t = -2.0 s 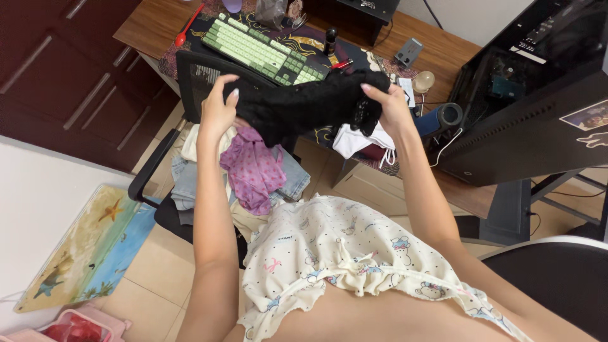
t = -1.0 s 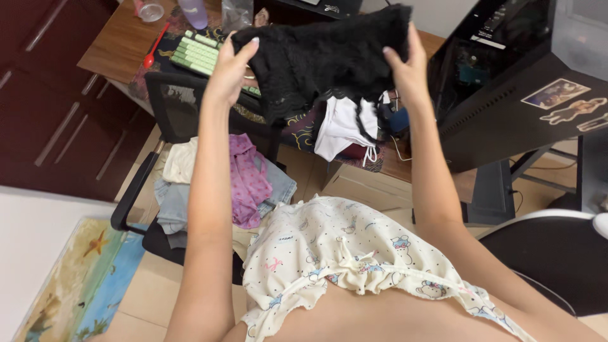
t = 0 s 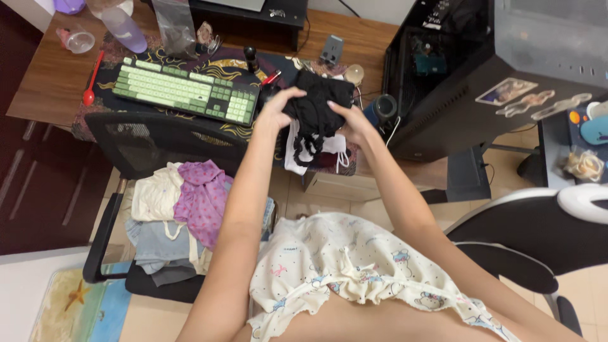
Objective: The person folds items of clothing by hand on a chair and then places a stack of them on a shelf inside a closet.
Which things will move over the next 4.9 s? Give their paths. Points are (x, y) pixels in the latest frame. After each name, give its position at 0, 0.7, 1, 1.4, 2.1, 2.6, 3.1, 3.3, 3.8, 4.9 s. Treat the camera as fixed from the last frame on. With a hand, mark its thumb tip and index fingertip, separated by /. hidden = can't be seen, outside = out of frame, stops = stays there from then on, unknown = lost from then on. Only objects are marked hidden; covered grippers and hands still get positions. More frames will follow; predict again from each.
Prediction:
black lace top: (316, 103) (316, 103) (309, 106) (314, 126) (314, 126) (314, 126) (314, 126) (314, 126) (314, 126) hidden
cream top with straps: (157, 193) (157, 193) (157, 193) (157, 193) (147, 199) (86, 211) (149, 136) (246, 94) (340, 73) (324, 92)
left hand: (302, 95)/(305, 93) (294, 114)/(286, 111) (254, 162)/(251, 157) (203, 246)/(188, 249) (159, 320)/(151, 323) (142, 270)/(126, 276) (177, 195)/(205, 189) (244, 206)/(251, 206) (288, 86)/(310, 84) (310, 74)/(308, 62)
right hand: (332, 105)/(328, 101) (301, 120)/(307, 88) (296, 121)/(301, 89) (211, 163)/(206, 150) (162, 212)/(160, 200) (112, 178)/(108, 178) (180, 107)/(168, 103) (271, 75)/(261, 67) (384, 55)/(381, 44) (328, 97)/(332, 68)

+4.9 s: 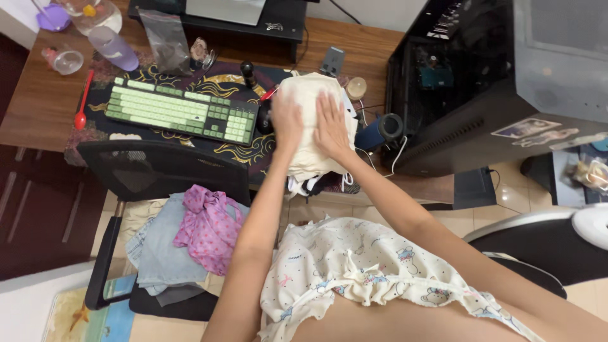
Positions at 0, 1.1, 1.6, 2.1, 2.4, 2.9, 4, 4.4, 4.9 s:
cream top with straps: (312, 123) (323, 140) stops
purple polka-dot top: (209, 228) (209, 228) (220, 234) (170, 230) (195, 229) (189, 220) (212, 217) (205, 220) (169, 241)
left hand: (296, 107)/(293, 93) (246, 209)/(237, 196) (178, 262)/(176, 264) (109, 252)/(113, 249) (115, 263)/(142, 248) (107, 272)/(116, 270) (238, 302)/(235, 288) (130, 277)/(159, 252) (93, 302)/(106, 274)
right hand: (316, 132)/(319, 101) (301, 130)/(294, 118) (245, 209)/(235, 209) (198, 253)/(179, 228) (174, 223)/(169, 224) (184, 196)/(162, 200) (194, 193)/(193, 217) (191, 215)/(167, 241) (197, 252)/(194, 253)

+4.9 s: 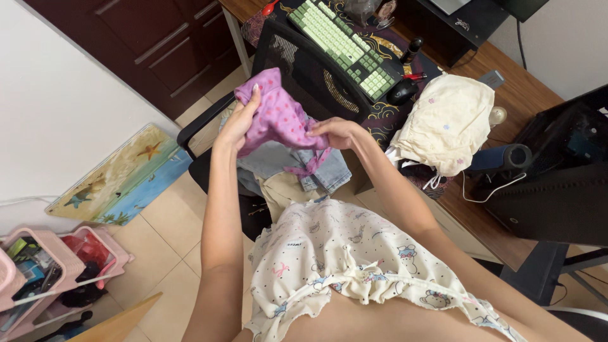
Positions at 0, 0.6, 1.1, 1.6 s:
purple polka-dot top: (278, 119) (276, 102) (283, 83) (332, 113)
left hand: (258, 89)/(260, 88) (220, 89)/(209, 76) (202, 64)/(201, 67) (337, 71)/(329, 64)
right hand: (312, 126)/(307, 127) (343, 78)/(343, 55) (369, 56)/(365, 50) (343, 56)/(338, 59)

